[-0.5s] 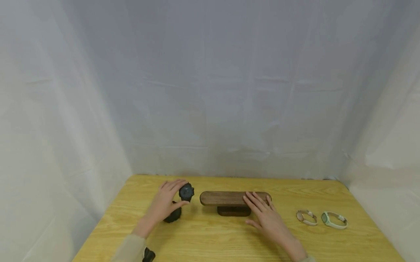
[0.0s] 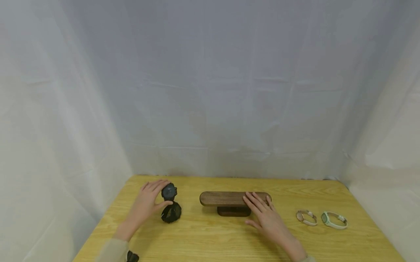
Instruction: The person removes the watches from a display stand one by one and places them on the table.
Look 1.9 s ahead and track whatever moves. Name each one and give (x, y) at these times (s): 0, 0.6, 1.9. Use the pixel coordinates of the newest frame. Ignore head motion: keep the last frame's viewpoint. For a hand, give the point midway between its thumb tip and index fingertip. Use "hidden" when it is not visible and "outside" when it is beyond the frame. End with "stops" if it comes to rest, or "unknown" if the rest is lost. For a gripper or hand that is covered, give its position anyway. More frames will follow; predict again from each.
black round-faced watch: (169, 192) (152, 203) hidden
left hand: (167, 190) (150, 200) unknown

